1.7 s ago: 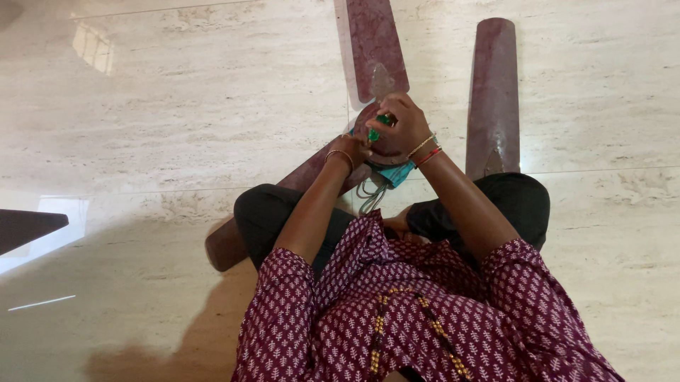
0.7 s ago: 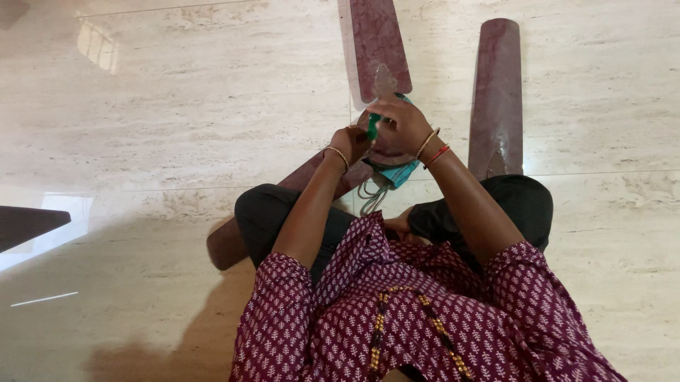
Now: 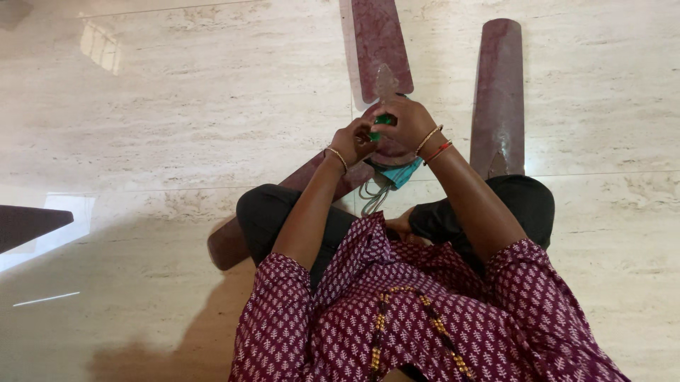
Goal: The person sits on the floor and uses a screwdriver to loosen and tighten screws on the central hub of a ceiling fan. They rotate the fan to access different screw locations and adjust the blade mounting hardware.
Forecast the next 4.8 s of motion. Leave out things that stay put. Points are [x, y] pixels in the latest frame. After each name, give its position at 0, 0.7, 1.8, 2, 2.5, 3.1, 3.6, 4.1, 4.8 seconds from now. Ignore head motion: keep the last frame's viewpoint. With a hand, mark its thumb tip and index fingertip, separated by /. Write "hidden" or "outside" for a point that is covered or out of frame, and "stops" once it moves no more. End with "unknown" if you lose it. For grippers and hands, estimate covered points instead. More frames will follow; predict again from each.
left hand: [378, 144]/[371, 131] [373, 141]/[370, 129] [373, 158]/[367, 154] stops
right hand: [374, 129]/[376, 116] [370, 131]/[372, 115] [370, 140]/[375, 125] [369, 141]/[372, 123] [368, 141]/[372, 128] [372, 144]/[379, 130] [371, 145]/[373, 131] [373, 141]/[366, 127] [369, 138]/[373, 124]

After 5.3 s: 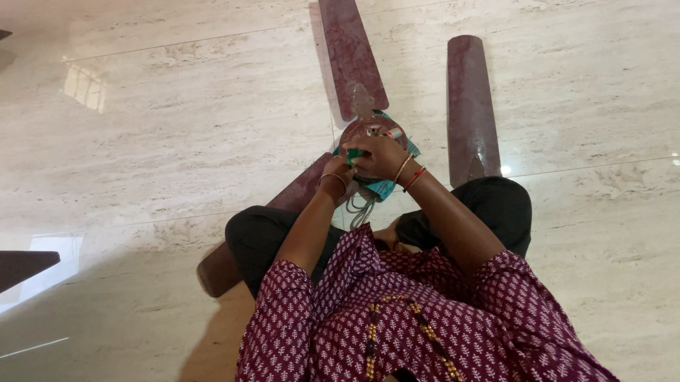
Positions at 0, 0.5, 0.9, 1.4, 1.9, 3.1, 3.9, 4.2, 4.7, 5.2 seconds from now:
left hand: [357, 169]/[349, 170] [357, 170]/[348, 170] [340, 161]/[341, 155] [336, 176]/[322, 160] [347, 172]/[345, 161] [352, 171]/[351, 166] [335, 173]/[326, 157] [334, 174]/[324, 159] [359, 171]/[353, 166] [356, 170]/[354, 165]
right hand: [355, 164]/[348, 148] [349, 160]/[353, 140] [358, 161]/[351, 146] [354, 155]/[356, 135] [350, 150]/[352, 130] [347, 157]/[348, 138] [351, 162]/[337, 144] [342, 156]/[350, 141] [339, 157]/[350, 141] [350, 154]/[342, 142]

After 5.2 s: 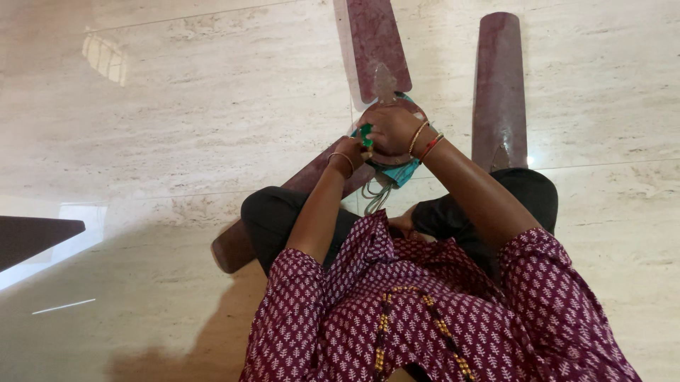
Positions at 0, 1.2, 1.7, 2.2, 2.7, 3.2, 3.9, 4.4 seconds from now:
left hand: [374, 154]/[371, 149] [362, 164]/[348, 134] [365, 162]/[369, 149] [368, 172]/[360, 161] [373, 152]/[367, 139] [366, 170]/[362, 162] [370, 152]/[366, 149] [360, 159]/[341, 137]
right hand: [368, 138]/[361, 125] [356, 151]/[355, 132] [351, 150]/[348, 132] [356, 150]/[338, 127] [355, 149]/[351, 134] [352, 148]/[353, 131] [355, 156]/[348, 135] [358, 152]/[356, 137]

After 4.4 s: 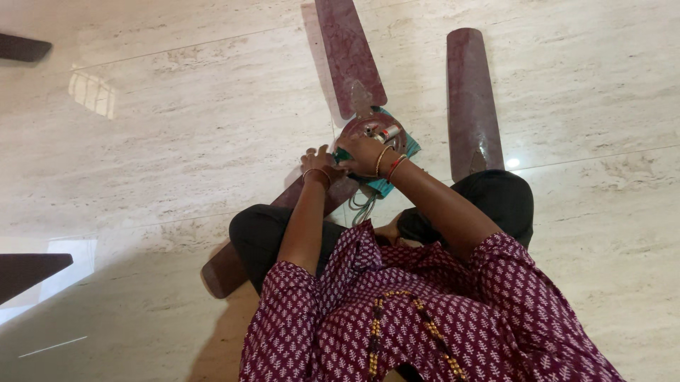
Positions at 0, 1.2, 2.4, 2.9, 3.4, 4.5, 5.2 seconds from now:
green-handled screwdriver: [341, 157] [340, 168] [464, 146] [462, 151] [463, 149] [458, 153] [457, 153]
left hand: [346, 172]/[326, 151] [345, 176]/[324, 158] [409, 190]/[414, 182] [418, 184]/[419, 179] [405, 192]/[407, 190] [340, 155]/[342, 150] [347, 160]/[348, 157]
right hand: [342, 165]/[339, 151] [337, 174]/[340, 162] [491, 141]/[497, 139] [481, 144]/[492, 140] [479, 140]/[490, 136] [475, 145]/[487, 140] [473, 144]/[487, 139]

